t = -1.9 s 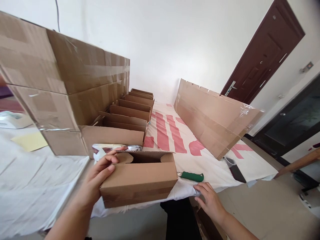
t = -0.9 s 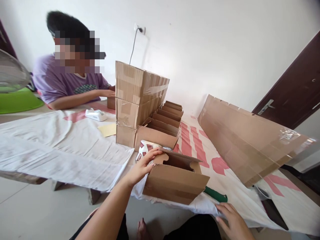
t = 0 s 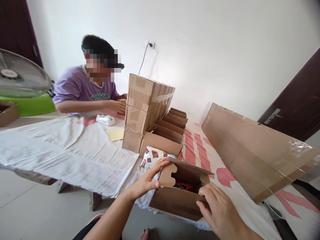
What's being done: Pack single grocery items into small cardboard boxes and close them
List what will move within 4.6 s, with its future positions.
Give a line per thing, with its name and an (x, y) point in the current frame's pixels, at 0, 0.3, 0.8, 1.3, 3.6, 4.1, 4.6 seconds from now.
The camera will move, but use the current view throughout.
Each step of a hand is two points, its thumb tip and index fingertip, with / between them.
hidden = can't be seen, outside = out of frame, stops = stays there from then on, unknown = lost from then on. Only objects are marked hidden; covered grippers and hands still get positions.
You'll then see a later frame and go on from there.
small open cardboard box: (181, 191) (185, 192) (191, 192) (192, 192) (193, 193) (181, 184) (186, 190)
red snack packet: (183, 186) (183, 186) (183, 186) hidden hidden (202, 151) (180, 144)
left hand: (158, 184)/(169, 162) (166, 206)/(169, 162) (167, 208)/(168, 162) (171, 206)/(170, 160) (173, 205)/(169, 159) (160, 192)/(158, 154) (179, 130)/(182, 137)
right hand: (203, 201)/(200, 202) (203, 197)/(197, 195) (215, 195)/(225, 200) (188, 199)/(190, 197) unknown

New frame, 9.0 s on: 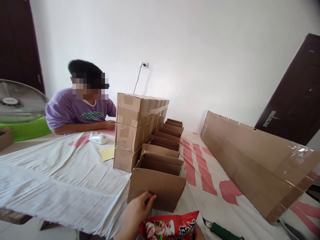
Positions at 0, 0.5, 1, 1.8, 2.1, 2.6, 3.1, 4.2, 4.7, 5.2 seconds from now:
small open cardboard box: (158, 183) (161, 177) (159, 171) stops
red snack packet: hidden hidden (169, 239) (167, 222) (149, 201) (151, 202) (153, 199) (144, 194) stops
small taped cardboard box: hidden hidden (84, 178) (84, 178) (84, 178) (84, 178) (84, 178) (95, 184) outside outside
left hand: (152, 195)/(151, 204) (155, 191)/(157, 196) (151, 191)/(158, 190) (156, 210)/(155, 200) (139, 191)/(132, 182) (148, 204)/(148, 187) (152, 201)/(153, 186) (163, 231)/(167, 219) unknown

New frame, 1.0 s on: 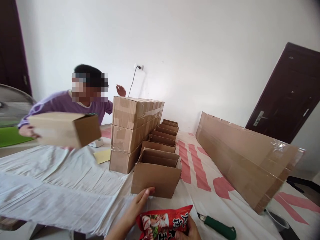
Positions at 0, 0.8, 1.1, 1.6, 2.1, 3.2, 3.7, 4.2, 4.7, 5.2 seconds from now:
red snack packet: (164, 224) (162, 210) (147, 196) (148, 195) (150, 193) (141, 188) stops
small taped cardboard box: (65, 129) (65, 129) (65, 129) (65, 129) (65, 129) (94, 184) (68, 239) (183, 227) (193, 228) (184, 220)
left hand: (148, 189)/(154, 189) (152, 206)/(152, 198) (136, 190)/(129, 182) (145, 201)/(145, 185) (149, 199)/(150, 185) (160, 227)/(163, 215) unknown
right hand: (180, 235)/(174, 215) (180, 224)/(178, 207) (181, 219)/(180, 206) (179, 220)/(178, 210) (178, 221)/(175, 218) (99, 208)/(115, 172) outside/(128, 198) outside/(221, 207) outside/(224, 214) (219, 229)/(212, 201)

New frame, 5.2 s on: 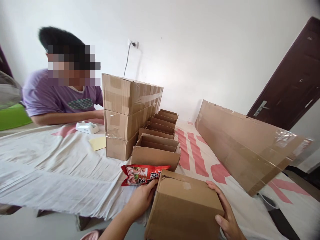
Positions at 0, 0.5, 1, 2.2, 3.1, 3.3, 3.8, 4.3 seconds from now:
small taped cardboard box: (184, 207) (178, 202) (179, 208) (176, 209) (177, 208) stops
green utility knife: hidden hidden hidden (199, 178) (192, 189) (201, 193) (226, 187) (197, 191)
left hand: (155, 193)/(163, 183) (155, 182)/(162, 176) (146, 196)/(156, 174) (152, 194)/(157, 176) (153, 195)/(159, 177) (152, 195)/(158, 176) (151, 194)/(155, 181) (152, 193)/(156, 185)
right hand: (218, 214)/(211, 187) (209, 204)/(205, 180) (207, 228)/(206, 194) (203, 180)/(195, 173) (200, 192)/(187, 187) (209, 195)/(196, 190) (228, 188)/(219, 179) (201, 194)/(189, 185)

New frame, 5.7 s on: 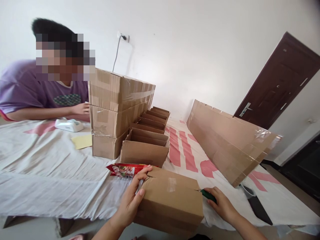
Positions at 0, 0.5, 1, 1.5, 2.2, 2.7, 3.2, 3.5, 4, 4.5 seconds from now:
right hand: (209, 200)/(204, 190) (193, 182)/(192, 176) (176, 185)/(171, 189) (174, 185)/(173, 190) (175, 185)/(174, 190) (176, 185)/(172, 190) (174, 190)/(171, 198) (179, 180)/(175, 183) (175, 189)/(172, 198) (189, 173)/(187, 174)

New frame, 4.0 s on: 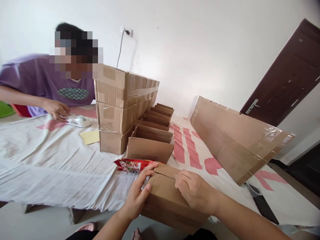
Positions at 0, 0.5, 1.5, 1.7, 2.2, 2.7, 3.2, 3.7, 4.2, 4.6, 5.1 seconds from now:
right hand: (181, 186)/(178, 194) (195, 170)/(193, 171) (182, 181)/(176, 179) (182, 181)/(176, 180) (181, 178)/(177, 181) (180, 177)/(178, 180) (184, 178)/(187, 181) (206, 173)/(207, 176) (219, 214)/(213, 211) (218, 213)/(215, 211) (222, 223)/(213, 215)

